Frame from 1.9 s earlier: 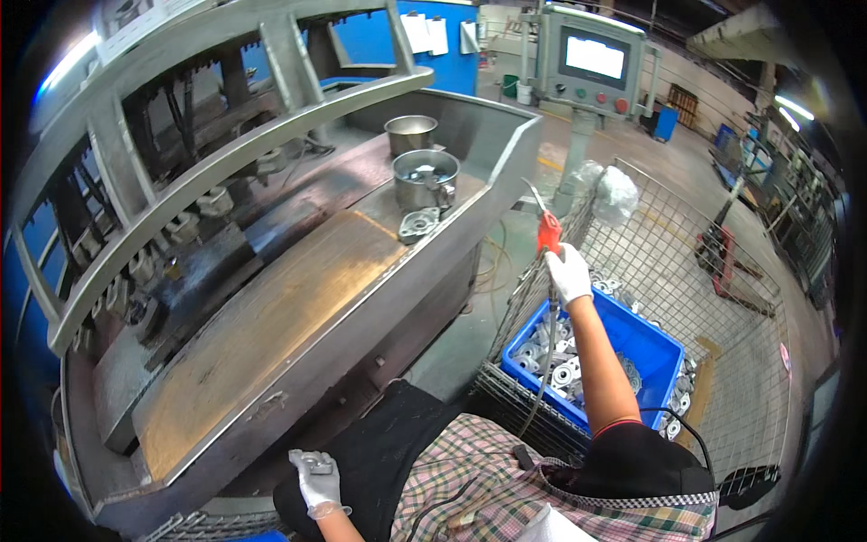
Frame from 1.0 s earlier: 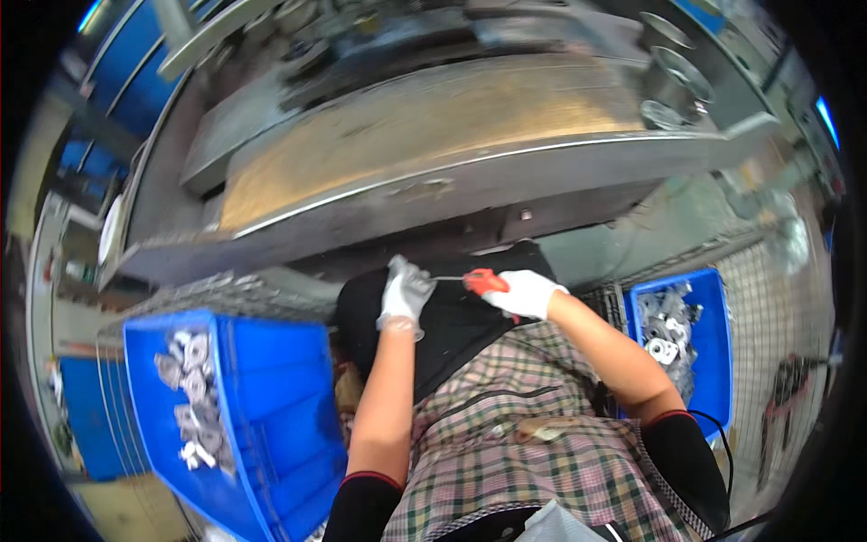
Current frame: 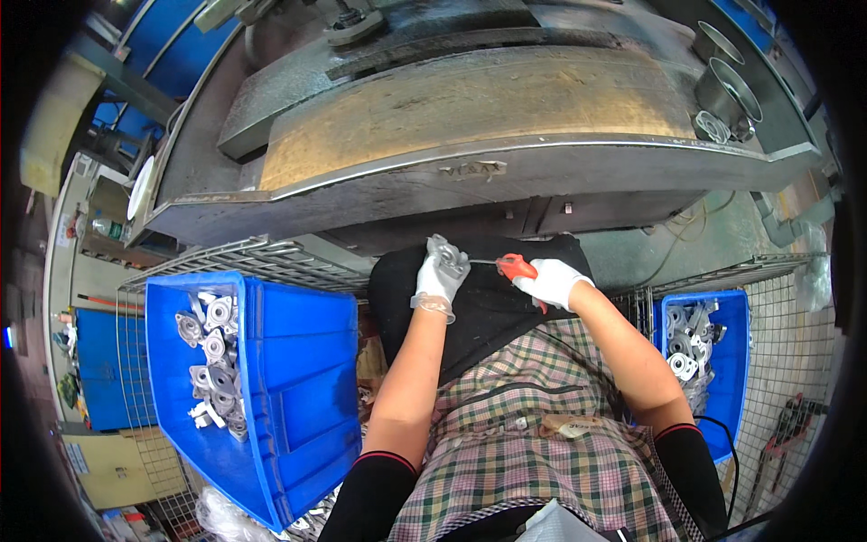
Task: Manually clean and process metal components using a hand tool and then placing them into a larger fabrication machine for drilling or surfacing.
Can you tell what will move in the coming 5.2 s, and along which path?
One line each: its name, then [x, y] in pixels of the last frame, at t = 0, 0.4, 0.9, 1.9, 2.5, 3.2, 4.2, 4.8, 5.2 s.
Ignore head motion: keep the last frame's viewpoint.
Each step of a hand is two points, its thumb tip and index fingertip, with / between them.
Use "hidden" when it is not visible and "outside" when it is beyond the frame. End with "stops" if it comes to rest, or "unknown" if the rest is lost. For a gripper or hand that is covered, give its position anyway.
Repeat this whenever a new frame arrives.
red air blow gun: [515, 267] [497, 262] [486, 244] [494, 243] [486, 245] [503, 272] [524, 264] [790, 244] [783, 256]
cast metal flange: [450, 257] [443, 258] [447, 258] [450, 257] [449, 256] [447, 253] [457, 260] [417, 87] [430, 101]
left hand: [427, 239]/[441, 240] [420, 241]/[436, 238] [423, 243]/[439, 234] [423, 241]/[441, 234] [424, 239]/[442, 233] [419, 241]/[440, 235] [438, 247]/[452, 238] [440, 113]/[423, 72] [447, 114]/[436, 84]
right hand: [516, 283]/[531, 287] [499, 278]/[516, 287] [485, 259]/[503, 267] [493, 258]/[509, 268] [485, 260]/[502, 268] [508, 287]/[523, 282] [525, 282]/[543, 279] [772, 240]/[777, 244] [756, 172]/[770, 155]

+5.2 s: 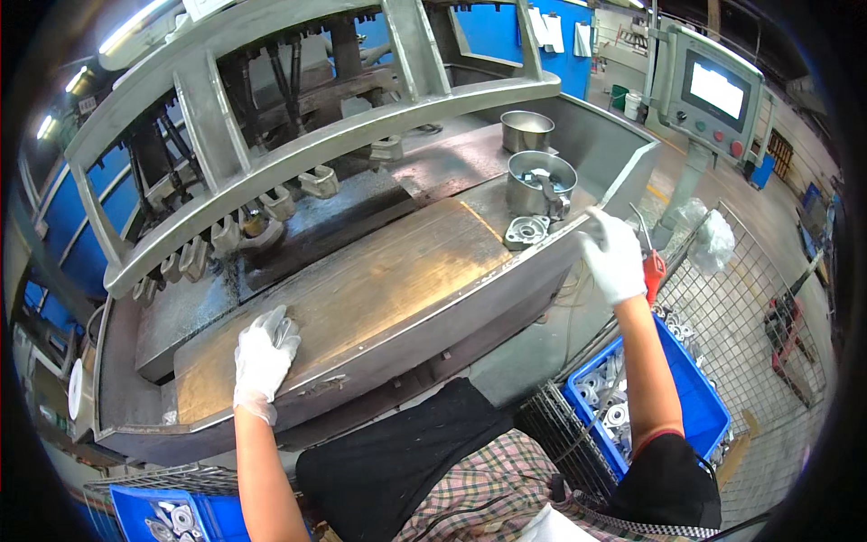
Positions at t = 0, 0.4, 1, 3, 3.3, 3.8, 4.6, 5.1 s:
cast metal flange: [279, 329] [280, 335] [282, 334] [296, 325] [294, 324] [296, 325] [290, 324] [282, 332]
small oil brush: [549, 188] [549, 188] [563, 179] [328, 192] [319, 214] [281, 250] [287, 235] [541, 179]
right hand: [584, 235]/[592, 209] [558, 166]/[556, 158] [583, 170]/[580, 163] [325, 188]/[324, 178] [313, 201]/[320, 195] [268, 232]/[277, 230] [278, 237]/[287, 228] [547, 186]/[546, 170]

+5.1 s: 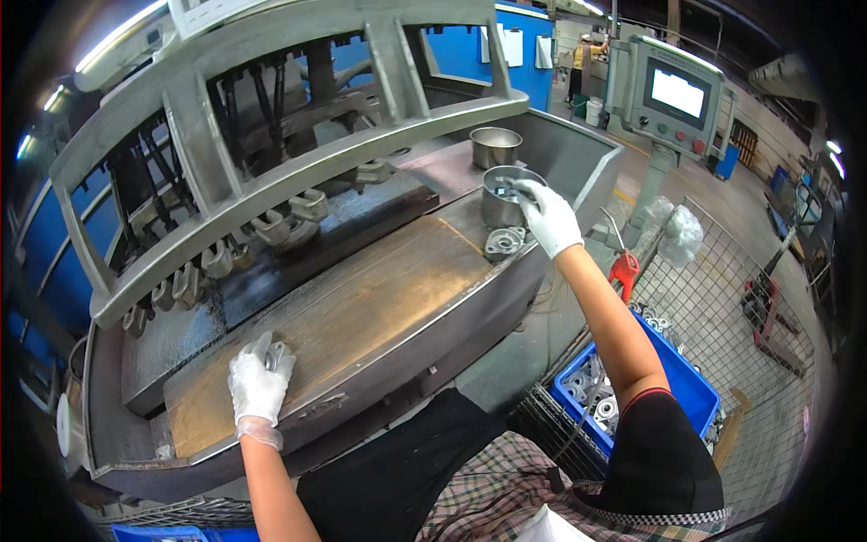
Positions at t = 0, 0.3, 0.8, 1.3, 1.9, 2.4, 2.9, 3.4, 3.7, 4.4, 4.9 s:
red air blow gun: [625, 271] [625, 271] [625, 271] [625, 271] [626, 260] [460, 415] [412, 452] [403, 456] [411, 448] [412, 449] [395, 444]
cast metal flange: [275, 355] [243, 343] [282, 347] [296, 341] [366, 439] [365, 453] stops
left hand: [288, 359]/[268, 337] [260, 342]/[238, 321] [299, 359]/[283, 337] [311, 351]/[292, 320] [319, 430]/[367, 411] [332, 448]/[361, 438] [394, 450]/[383, 451] [384, 459]/[376, 452] [384, 460]/[377, 450] [385, 460]/[377, 451] [357, 449]/[371, 439]
right hand: [521, 197]/[519, 182] [549, 216]/[549, 198] [592, 229]/[582, 219] [622, 234]/[616, 224] [629, 272]/[625, 264] [474, 421]/[468, 410] [423, 458]/[433, 445] [415, 462]/[425, 448] [421, 454]/[432, 441] [422, 455]/[433, 442] [404, 455]/[415, 443]

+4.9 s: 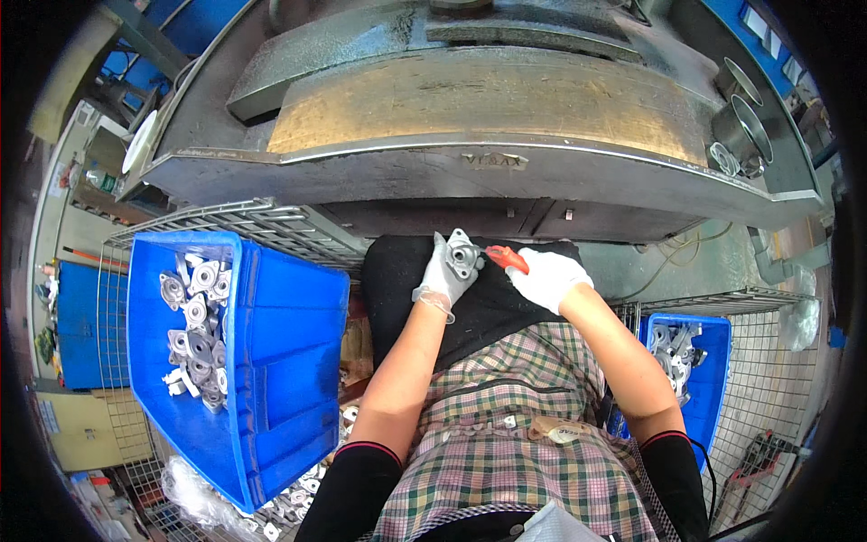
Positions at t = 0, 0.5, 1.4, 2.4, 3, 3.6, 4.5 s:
red air blow gun: [505, 257] [498, 245] [510, 247] [495, 247] [514, 276] [604, 261] [776, 284]
cast metal flange: [461, 255] [460, 256] [457, 255] [457, 256] [458, 255] [457, 254] [593, 272]
left hand: [453, 242]/[473, 241] [480, 262]/[484, 258] [436, 233]/[466, 236] [445, 241]/[472, 242] [432, 234]/[464, 235] [426, 236]/[466, 238] [591, 257]/[600, 244]
right hand: [508, 273]/[523, 270] [504, 257]/[518, 257] [515, 257]/[528, 259] [500, 261]/[514, 259] [521, 290]/[535, 285] [598, 283]/[603, 265] [674, 294]/[680, 268]

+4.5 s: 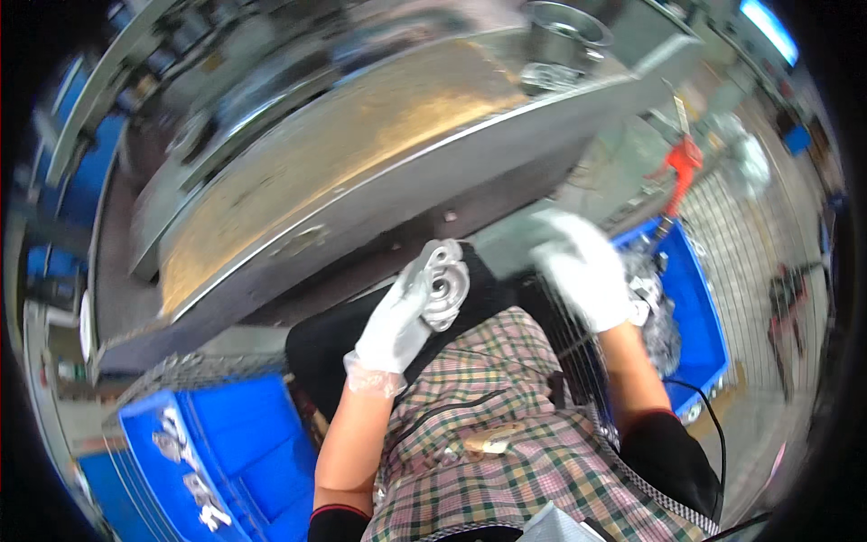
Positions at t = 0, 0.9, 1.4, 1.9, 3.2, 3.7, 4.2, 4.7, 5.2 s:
red air blow gun: [684, 161] [684, 161] [684, 161] [684, 161] [684, 161] [684, 161] [684, 161] [685, 161] [354, 90]
cast metal flange: [194, 135] [194, 135] [194, 135] [200, 128] [366, 123] [343, 143] stops
cast metal flange: hidden hidden hidden hidden [153, 458] [136, 291] [186, 249] [175, 250] [134, 226]
left hand: [421, 278]/[446, 249] [256, 312]/[260, 269] [199, 473]/[196, 465] [313, 533]/[306, 526] [156, 458]/[157, 447] [145, 292]/[153, 273] [212, 245]/[201, 229] [220, 255]/[201, 248] [182, 221]/[169, 214]
right hand: [557, 251]/[552, 220] [579, 231]/[579, 221] [258, 177]/[258, 167] [204, 129]/[205, 119] [396, 124]/[391, 116] [369, 150]/[369, 142] [419, 137]/[408, 120] [684, 167]/[690, 168] [396, 102]/[381, 74]

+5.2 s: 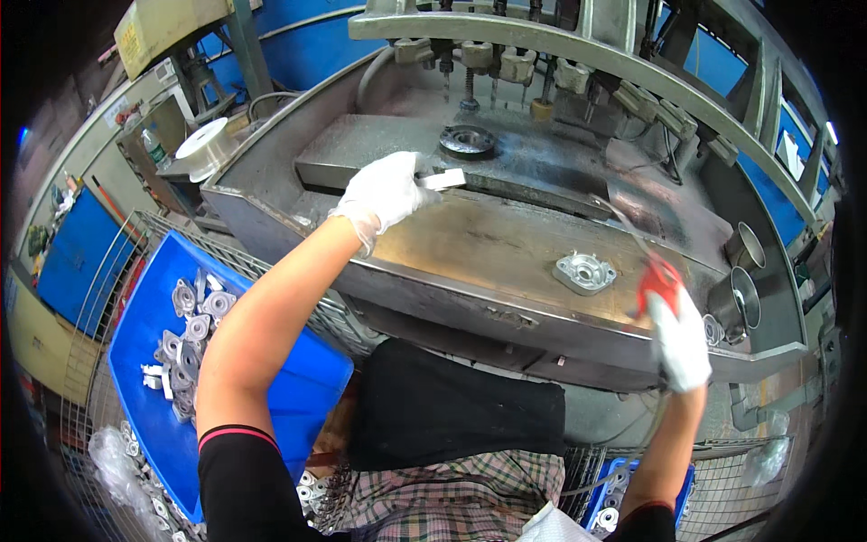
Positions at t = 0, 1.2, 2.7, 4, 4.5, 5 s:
red air blow gun: [660, 285] [704, 304] [703, 304] [497, 389] [501, 386] [483, 366]
cast metal flange: [584, 272] [584, 272] [599, 265] [441, 354] stops
cast metal flange: [438, 179] [476, 134] stops
left hand: [435, 200]/[421, 178] [460, 138]/[461, 134] [590, 275]/[598, 247] [427, 332]/[442, 342] [426, 333]/[442, 342] [421, 337]/[443, 336]
right hand: [656, 299]/[656, 268] [685, 311]/[688, 307] [681, 305]/[681, 296] [496, 408]/[505, 411] [501, 407]/[509, 411] [483, 387]/[490, 389]

